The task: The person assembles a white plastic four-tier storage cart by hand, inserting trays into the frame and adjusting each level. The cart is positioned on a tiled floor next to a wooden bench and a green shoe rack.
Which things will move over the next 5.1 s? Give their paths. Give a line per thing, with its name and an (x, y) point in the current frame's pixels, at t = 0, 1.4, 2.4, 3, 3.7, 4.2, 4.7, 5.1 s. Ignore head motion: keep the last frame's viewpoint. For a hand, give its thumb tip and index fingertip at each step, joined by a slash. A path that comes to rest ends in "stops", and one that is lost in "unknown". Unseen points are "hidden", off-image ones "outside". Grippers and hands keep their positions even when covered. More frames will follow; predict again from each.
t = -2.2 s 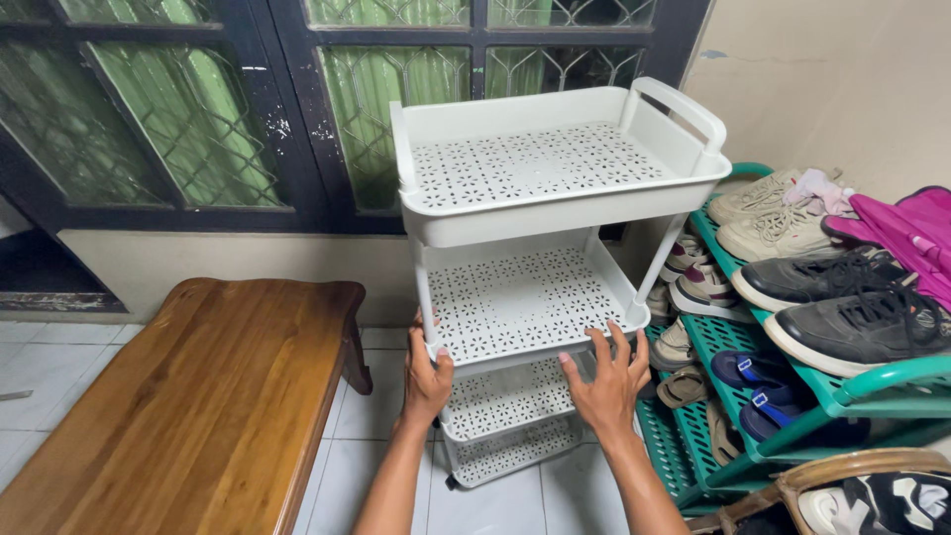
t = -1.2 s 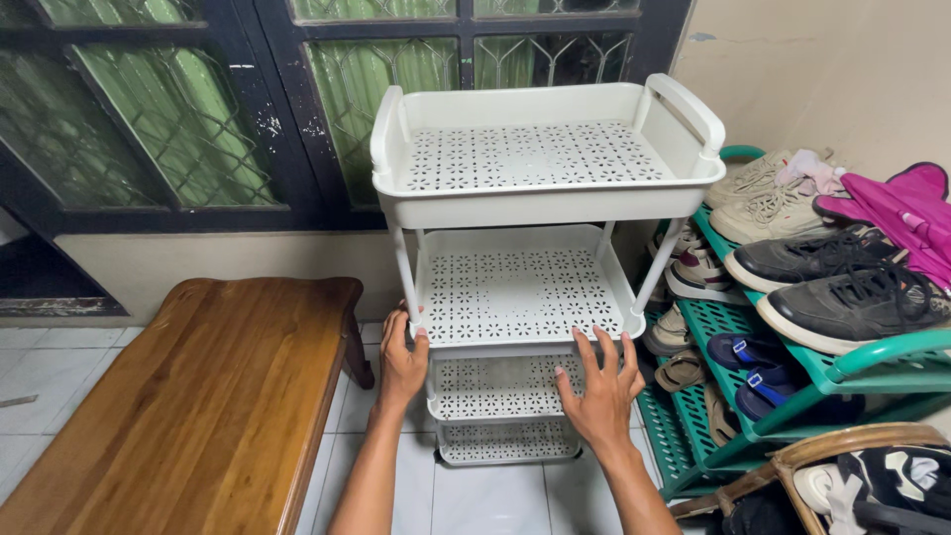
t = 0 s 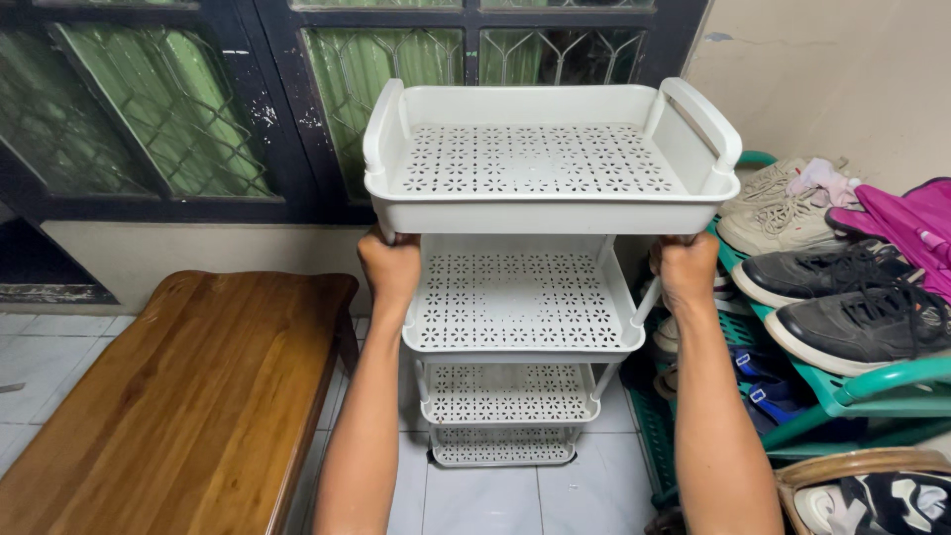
left hand: (411, 224)/(406, 226) (412, 235)/(410, 240) (415, 232)/(411, 241) (415, 231)/(416, 239) (418, 238)/(408, 240) (414, 267)/(408, 294) stops
right hand: (661, 231)/(660, 239) (670, 233)/(667, 234) (664, 234)/(660, 246) (662, 238)/(667, 249) (669, 234)/(661, 244) (671, 235)/(664, 248) (636, 269)/(645, 280) (635, 264)/(646, 291)

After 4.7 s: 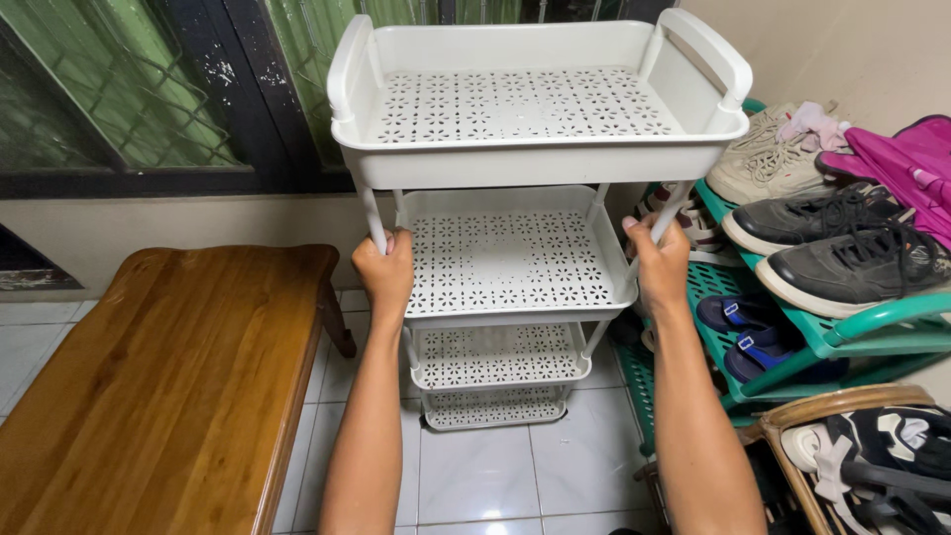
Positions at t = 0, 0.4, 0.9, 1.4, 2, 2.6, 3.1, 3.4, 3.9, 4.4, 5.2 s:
left hand: (400, 232)/(390, 256) (401, 234)/(391, 260) (400, 237)/(388, 262) (410, 238)/(400, 260) (416, 333)/(404, 313) (417, 319)/(414, 318) (419, 320)/(419, 320) (420, 328)/(419, 325) (387, 302)/(409, 298) (388, 300)/(407, 302) (435, 344)/(417, 337)
right hand: (629, 220)/(639, 232) (627, 216)/(640, 243) (635, 217)/(642, 246) (629, 223)/(640, 252) (620, 318)/(631, 300) (589, 306)/(595, 293) (584, 300)/(599, 293) (584, 303)/(596, 293) (588, 304)/(599, 290) (586, 301)/(601, 289) (580, 332)/(598, 327)

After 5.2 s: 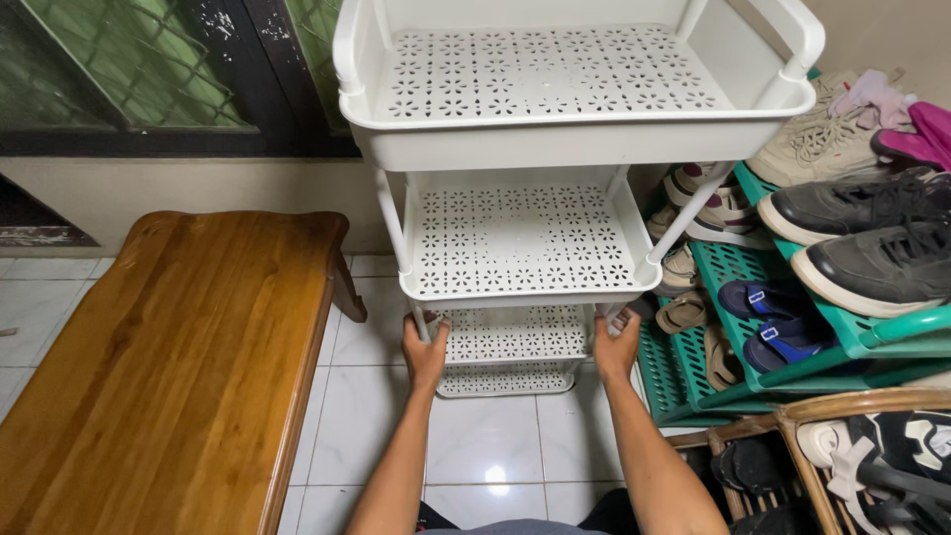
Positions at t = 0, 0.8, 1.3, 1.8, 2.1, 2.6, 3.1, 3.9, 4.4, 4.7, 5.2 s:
left hand: (447, 321)/(429, 313) (435, 304)/(434, 313) (437, 300)/(436, 313) (439, 292)/(440, 303) (441, 315)/(433, 308) (429, 329)/(423, 317) (427, 332)/(422, 325) (417, 344)/(423, 328) (439, 352)/(436, 343) (440, 351)/(435, 345) (459, 382)/(451, 372)
right hand: (599, 314)/(618, 309) (605, 314)/(608, 310) (604, 319)/(610, 317) (601, 314)/(607, 314) (593, 326)/(610, 316) (594, 333)/(606, 316) (599, 331)/(607, 319) stops

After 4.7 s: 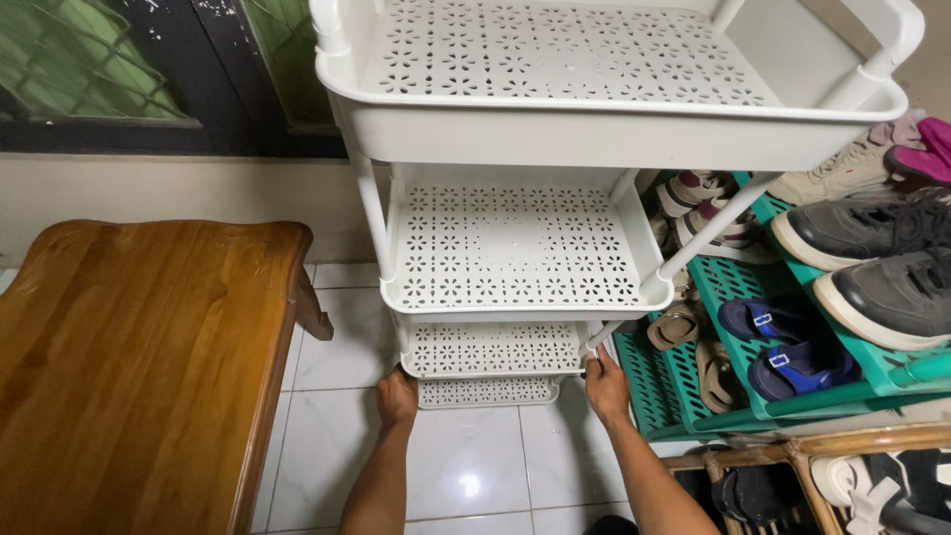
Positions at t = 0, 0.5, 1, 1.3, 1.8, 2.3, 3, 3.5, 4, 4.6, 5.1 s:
left hand: (413, 372)/(408, 365) (435, 409)/(426, 398) (476, 396)/(476, 346) (467, 379)/(475, 345) (466, 378)/(475, 349) (467, 378)/(475, 347) (491, 400)/(490, 358) (329, 101)/(266, 64) (347, 59)/(357, 45) (333, 43)/(348, 45) (339, 50)/(355, 41)
right hand: (590, 354)/(597, 337) (589, 355)/(596, 339) (598, 361)/(595, 345) (566, 374)/(579, 356) (565, 370)/(572, 368) (563, 369)/(563, 372) (631, 364)/(636, 348) (930, 116)/(942, 79) (916, 85)/(875, 61) (950, 87)/(858, 79) outside/(863, 77)

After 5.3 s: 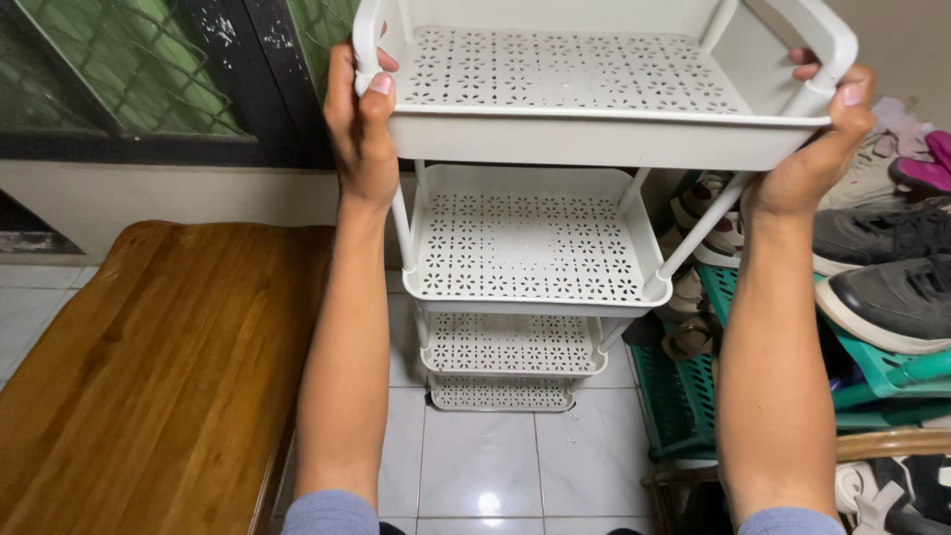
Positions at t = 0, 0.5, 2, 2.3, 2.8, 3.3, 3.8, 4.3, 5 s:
left hand: (378, 91)/(387, 80) (407, 74)/outside (458, 91)/(438, 62) (537, 150)/(468, 123) (533, 128)/(465, 131) (385, 97)/(336, 63) (399, 132)/(429, 167) (470, 181)/(469, 225) (361, 54)/(378, 87)
right hand: (848, 104)/(802, 90) (848, 91)/(905, 24) (813, 83)/(805, 78) (667, 138)/(709, 117) (667, 125)/(718, 116) (684, 148)/(734, 107) (718, 134)/(781, 91) (758, 71)/(779, 50) (608, 167)/(676, 86)

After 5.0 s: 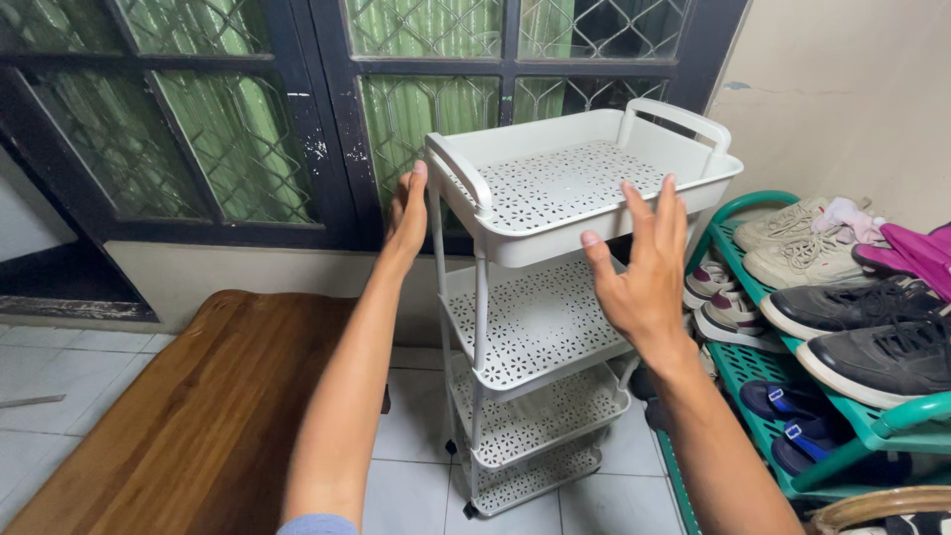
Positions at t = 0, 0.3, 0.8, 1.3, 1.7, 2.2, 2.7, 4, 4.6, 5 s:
white plastic four-tier storage cart: (538, 317) (542, 317) (539, 321) (541, 321) (536, 317) (536, 323) (555, 323) (556, 317) stops
left hand: (417, 164)/(425, 186) (432, 177)/(448, 188) (458, 214)/(461, 223) (498, 259)/(492, 277) (448, 222)/(428, 192) (496, 204)/(477, 209) (548, 220)/(516, 227) (530, 218)/(508, 213) (509, 216)/(500, 212) (515, 247)/(495, 211)
right hand: (586, 240)/(629, 188) (581, 238)/(606, 199) (629, 233)/(639, 205) (694, 202)/(670, 202) (710, 212)/(688, 187) (615, 262)/(667, 248) (662, 249)/(699, 222) (624, 257)/(677, 208) (629, 257)/(678, 213) (641, 258)/(680, 213)

